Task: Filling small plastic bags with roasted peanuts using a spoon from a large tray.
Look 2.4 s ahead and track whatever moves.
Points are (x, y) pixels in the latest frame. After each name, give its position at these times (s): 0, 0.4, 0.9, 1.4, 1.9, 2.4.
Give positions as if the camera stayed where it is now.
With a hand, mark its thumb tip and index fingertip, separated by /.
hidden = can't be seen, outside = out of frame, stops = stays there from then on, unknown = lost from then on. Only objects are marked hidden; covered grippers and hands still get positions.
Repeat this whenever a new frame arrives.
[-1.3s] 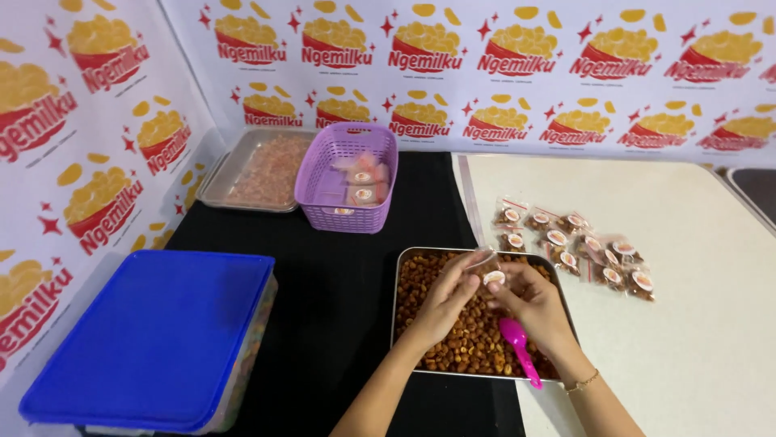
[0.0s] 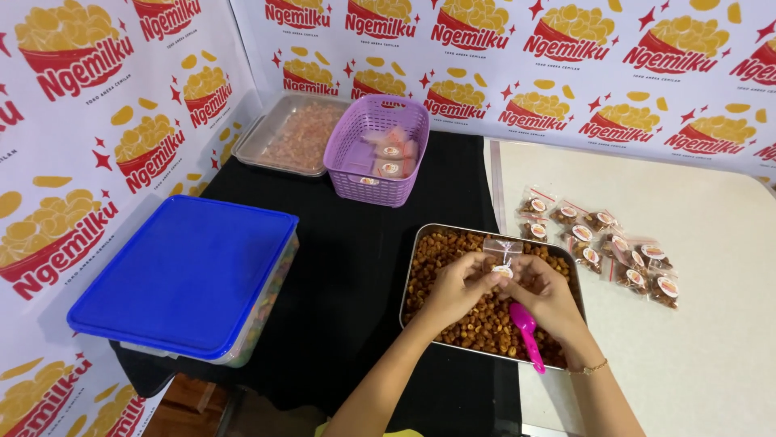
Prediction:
small clear plastic bag with round label: (501, 262) (507, 271) (501, 277) (495, 268) (469, 274) (466, 275)
left hand: (501, 273)/(495, 258) (503, 286)/(499, 268) (496, 272)/(496, 265) (496, 271)/(491, 260) (481, 261)/(485, 256) (449, 239)/(494, 252)
right hand: (500, 284)/(504, 264) (499, 275)/(499, 260) (497, 281)/(496, 269) (492, 295)/(494, 278) (539, 322)/(520, 303) (550, 349)/(540, 324)

